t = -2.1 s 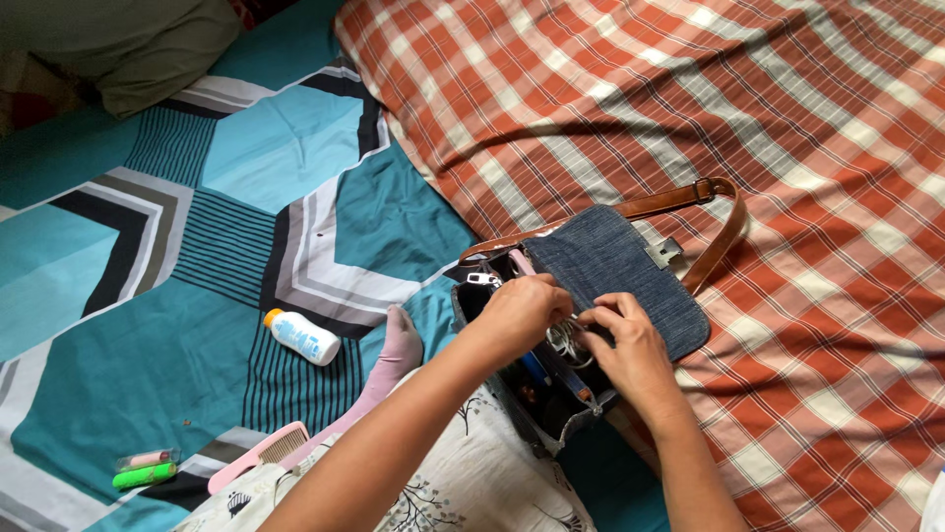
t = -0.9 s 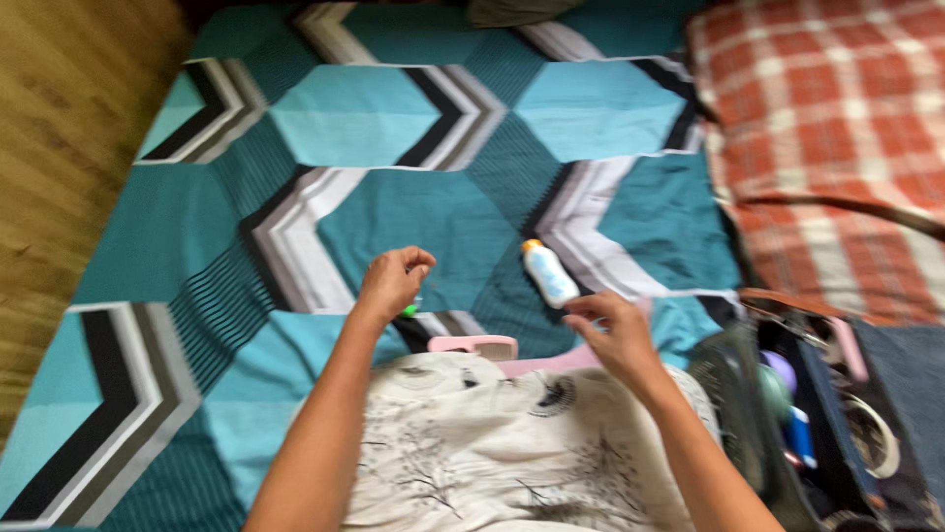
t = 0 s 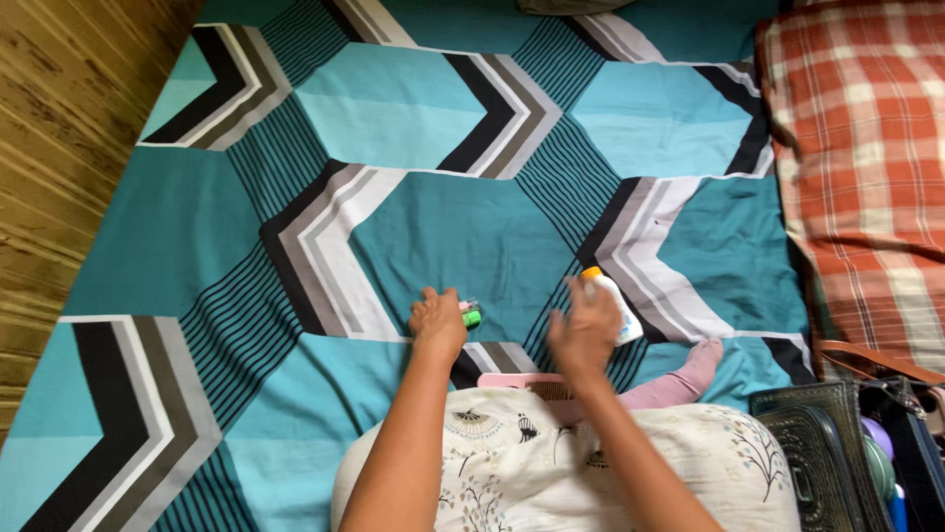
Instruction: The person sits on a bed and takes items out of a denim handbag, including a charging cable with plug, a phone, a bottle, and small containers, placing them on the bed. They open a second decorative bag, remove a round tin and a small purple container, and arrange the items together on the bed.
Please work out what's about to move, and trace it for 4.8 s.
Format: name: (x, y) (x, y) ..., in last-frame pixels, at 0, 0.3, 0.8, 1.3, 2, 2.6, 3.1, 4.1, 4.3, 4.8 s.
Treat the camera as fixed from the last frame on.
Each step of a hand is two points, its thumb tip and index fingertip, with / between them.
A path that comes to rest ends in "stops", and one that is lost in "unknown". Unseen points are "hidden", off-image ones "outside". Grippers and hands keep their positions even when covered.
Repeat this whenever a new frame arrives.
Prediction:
denim handbag with studded flap and brown strap: (856, 458) (856, 458) (856, 458) (856, 458) (753, 457) (760, 458) (807, 473) stops
white bottle with orange cap: (614, 307) (564, 302) (632, 417) outside outside outside outside stops
pink comb: (524, 384) (524, 384) (524, 384) (524, 384) (524, 384) (524, 384) (524, 384) (468, 342) (475, 340) (545, 413)
left hand: (451, 324)/(451, 301) (494, 312)/(479, 280) (630, 424)/(634, 397) outside outside outside (688, 411)/(708, 407) (427, 320)/(431, 313) (447, 318)/(451, 310) (495, 391)/(503, 391)
right hand: (556, 316)/(572, 281) (563, 327)/(578, 290) (771, 509)/(804, 487) outside outside outside outside (471, 362)/(478, 359) (476, 358)/(480, 353) (623, 482)/(638, 471)

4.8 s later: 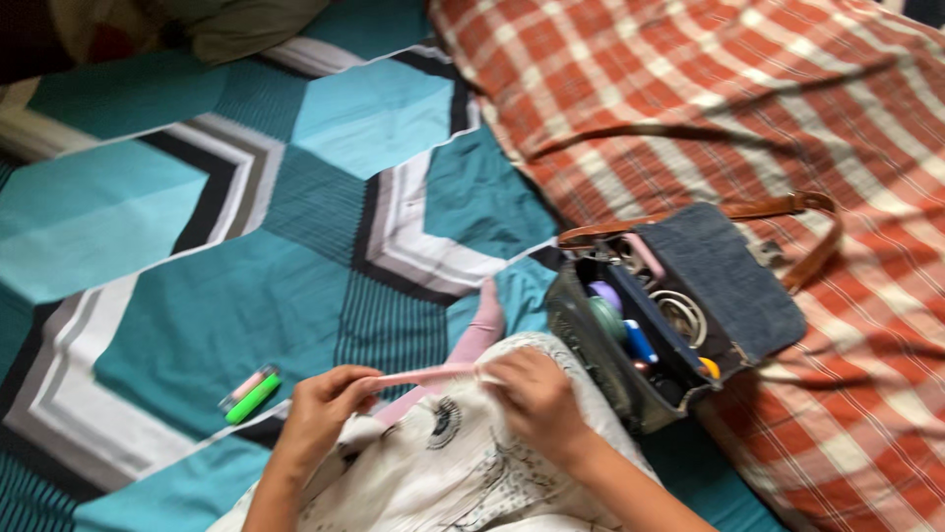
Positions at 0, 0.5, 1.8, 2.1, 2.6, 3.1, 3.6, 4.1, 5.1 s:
denim handbag with studded flap and brown strap: (675, 310) (644, 321) (644, 319) (646, 316) (652, 311) (658, 308) (661, 307) (670, 304) (677, 303)
pink comb: (428, 374) (541, 292) (654, 271) (643, 243) hidden hidden hidden hidden hidden
left hand: (369, 382)/(379, 378) (486, 286)/(492, 279) (617, 244)/(622, 239) (612, 232)/(618, 230) (611, 267)/(613, 270) (600, 265)/(603, 268) (598, 271)/(606, 272) (621, 254)/(615, 258) (631, 260)/(633, 265)
right hand: (486, 386)/(488, 370) (704, 368)/(712, 353) (707, 363)/(716, 340) (708, 359)/(717, 338) (713, 356)/(723, 335) stops

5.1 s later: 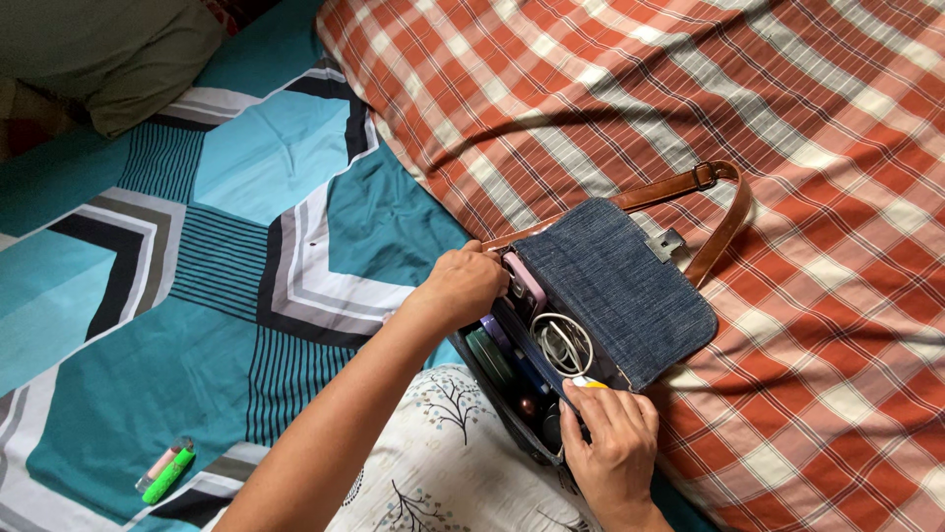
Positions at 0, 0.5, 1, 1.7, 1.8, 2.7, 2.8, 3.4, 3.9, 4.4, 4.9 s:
green tube and pink lip gloss pair: (165, 471) (148, 465) (132, 459) (198, 459) (249, 451) (427, 439) (437, 431) (424, 300) (493, 270) (452, 297) hidden
left hand: (492, 292)/(498, 295) (236, 352)/(244, 334) (153, 474)/(134, 442) (229, 463)/(227, 430) (269, 464)/(270, 430) (430, 443)/(432, 397) (440, 449)/(449, 390) (413, 305)/(408, 276) (487, 271)/(496, 249) (448, 299)/(453, 278) (465, 297)/(451, 289)
right hand: (563, 408)/(568, 382) (462, 403)/(460, 376) (214, 455)/(218, 433) (226, 447)/(230, 432) (276, 441)/(276, 428) (446, 466)/(441, 386) (461, 457)/(464, 372) (596, 351)/(593, 319) (588, 326)/(585, 313) (596, 323)/(595, 306) (597, 323)/(594, 308)

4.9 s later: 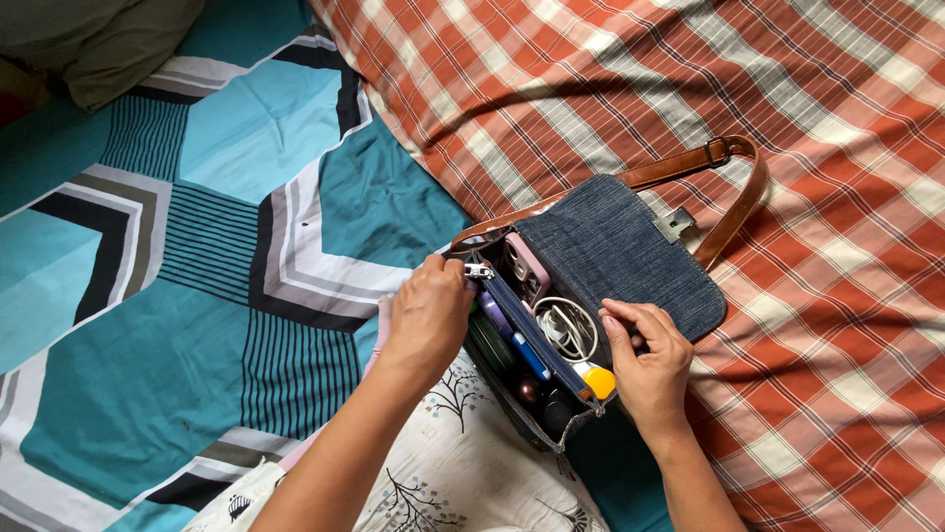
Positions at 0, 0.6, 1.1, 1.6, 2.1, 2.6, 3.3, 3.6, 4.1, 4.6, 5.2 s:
denim handbag with studded flap and brown strap: (585, 299) (588, 297) (591, 295) (592, 296) (592, 291) (589, 292) (588, 294) (593, 291) (598, 287) stops
green tube and pink lip gloss pair: hidden hidden (491, 280) (526, 273) (535, 261) (518, 334) (544, 387) (468, 293) (518, 266) (522, 265) (527, 265)
left hand: (471, 287)/(457, 280) (473, 284)/(472, 272) (498, 286)/(479, 277) (520, 274)/(515, 250) (531, 261)/(539, 242) (504, 327)/(515, 306) (548, 383)/(533, 372) (470, 284)/(456, 265) (514, 246)/(498, 234) (508, 263)/(507, 244) (514, 240)/(509, 233)
right hand: (609, 316)/(607, 301) (612, 314)/(609, 299) (618, 316)/(615, 299) (604, 325)/(603, 294) (596, 320)/(590, 297) (573, 335)/(586, 301) (578, 339)/(587, 310) (540, 337)/(554, 299) (537, 348)/(525, 301) (541, 344)/(525, 299) (558, 316)/(556, 289)

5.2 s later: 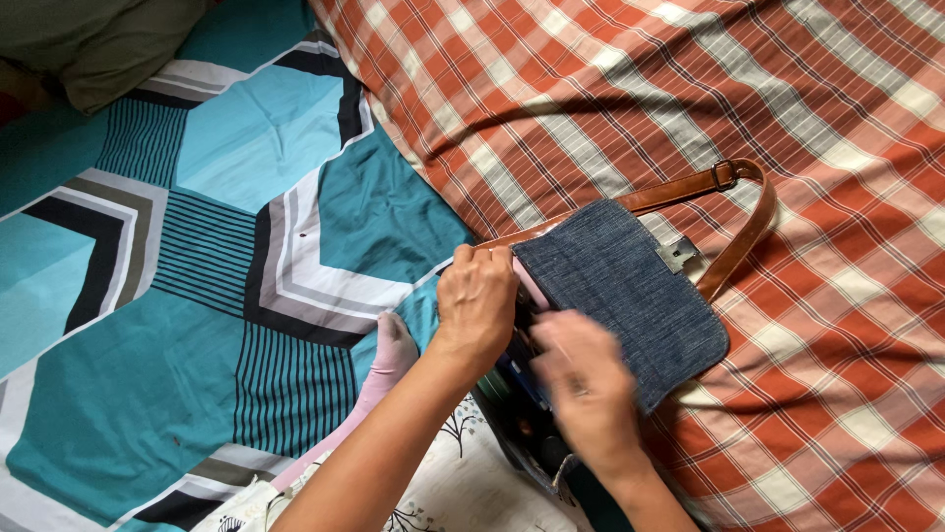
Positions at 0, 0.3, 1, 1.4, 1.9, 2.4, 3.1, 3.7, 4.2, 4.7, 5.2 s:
denim handbag with studded flap and brown strap: (598, 318) (598, 318) (598, 318) (598, 318) (598, 318) (585, 332) (529, 402) (522, 375) (552, 366) (576, 356) (564, 359)
green tube and pink lip gloss pair: (518, 305) (521, 306) (536, 314) (527, 311) (525, 317) (522, 322) hidden hidden hidden hidden hidden
left hand: (507, 272)/(502, 265) (519, 279)/(500, 273) (522, 285)/(511, 289) (521, 302)/(514, 302) (535, 320)/(532, 322) (494, 348)/(500, 325) (399, 363)/(425, 339) (455, 378)/(405, 329) (489, 326)/(476, 315) (512, 337)/(506, 320) (516, 322)/(503, 327)
right hand: (549, 358)/(548, 329) (599, 346)/(601, 326) (588, 351)/(580, 339) (596, 354)/(585, 341) (595, 355)/(584, 342) (678, 348)/(722, 315) (566, 468)/(565, 466) (505, 499)/(509, 487) (534, 449)/(687, 439) (600, 410)/(710, 368) (538, 406)/(549, 351)

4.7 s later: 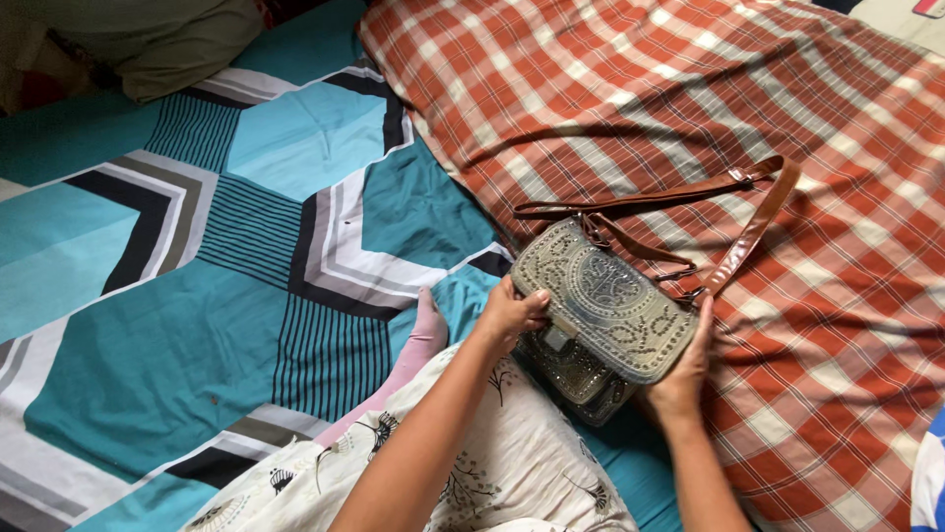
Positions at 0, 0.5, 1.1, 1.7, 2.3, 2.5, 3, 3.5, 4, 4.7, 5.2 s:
denim handbag with studded flap and brown strap: (600, 313) (591, 313) (582, 303) (585, 305) (591, 303) stops
left hand: (550, 293)/(543, 283) (553, 282)/(540, 289) (529, 329)/(505, 324) (536, 323)/(528, 329) (548, 333)/(528, 331) (549, 336)/(528, 333) (553, 338)/(530, 334) (553, 339)/(529, 335) (552, 338)/(527, 334) (551, 340)/(528, 335) (557, 336)/(523, 313)
right hand: (624, 348)/(712, 303) (581, 335)/(592, 289) (590, 311)/(598, 274) (613, 306)/(647, 243) (610, 298)/(636, 240) (614, 302)/(634, 240) (614, 296)/(637, 238) (607, 306)/(638, 229) (604, 286)/(645, 239) (591, 289)/(619, 249) (597, 262)/(654, 234)

